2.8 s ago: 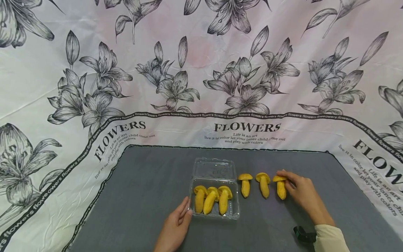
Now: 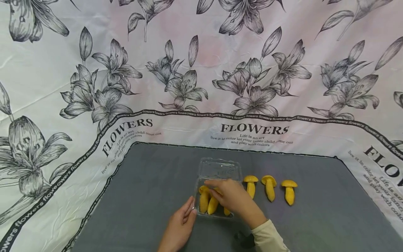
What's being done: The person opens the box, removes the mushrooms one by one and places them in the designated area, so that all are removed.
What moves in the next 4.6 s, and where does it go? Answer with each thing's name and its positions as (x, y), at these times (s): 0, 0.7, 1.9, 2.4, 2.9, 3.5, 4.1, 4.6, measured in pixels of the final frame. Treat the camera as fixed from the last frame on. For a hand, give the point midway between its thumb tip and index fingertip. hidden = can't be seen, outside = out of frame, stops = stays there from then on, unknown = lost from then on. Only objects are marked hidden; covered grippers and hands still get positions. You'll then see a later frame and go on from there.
yellow mushroom: (203, 200) (203, 199) (202, 199) (204, 199) (206, 196) (219, 190) (237, 189) (250, 193)
right hand: (208, 187) (206, 189) (205, 189) (204, 186) (206, 182) (220, 176) (239, 174) (254, 176)

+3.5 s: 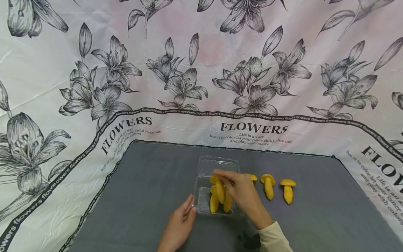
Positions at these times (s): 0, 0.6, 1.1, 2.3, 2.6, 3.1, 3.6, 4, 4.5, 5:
yellow mushroom: (219, 189) (237, 188) (250, 192) (257, 211) (256, 211) (253, 212) (254, 214) (255, 207) stops
right hand: (219, 174) (239, 172) (253, 175) (257, 194) (255, 195) (253, 196) (255, 195) (253, 191) (235, 185) (219, 188)

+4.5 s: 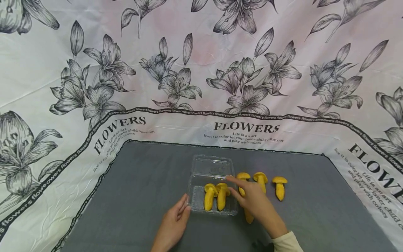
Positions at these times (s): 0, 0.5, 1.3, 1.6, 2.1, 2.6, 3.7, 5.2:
yellow mushroom: (210, 197) (210, 197) (207, 198) (207, 198) (207, 198) (207, 198) (209, 195) (245, 189)
right hand: (229, 183) (213, 186) (209, 186) (209, 186) (208, 187) (208, 187) (209, 181) (247, 174)

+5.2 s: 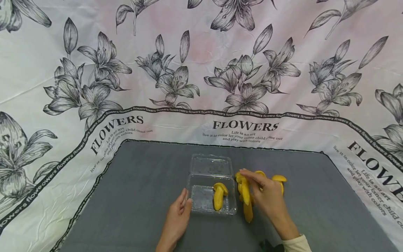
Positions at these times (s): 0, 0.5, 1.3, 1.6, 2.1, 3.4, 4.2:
yellow mushroom: (244, 188) (258, 192) (266, 202) (266, 204) (267, 208) (268, 210) hidden
right hand: (246, 174) (259, 177) (267, 186) (265, 189) (266, 193) (264, 191) (235, 180)

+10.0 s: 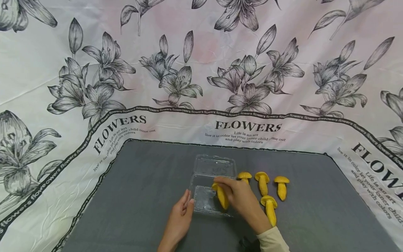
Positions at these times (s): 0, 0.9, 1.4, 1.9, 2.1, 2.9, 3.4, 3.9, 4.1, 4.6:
yellow mushroom: (222, 196) (242, 191) (258, 192) (271, 192) (275, 195) (286, 202) (287, 206) (288, 209) stops
right hand: (219, 181) (240, 177) (257, 177) (271, 177) (274, 179) (284, 185) (285, 189) (284, 192) stops

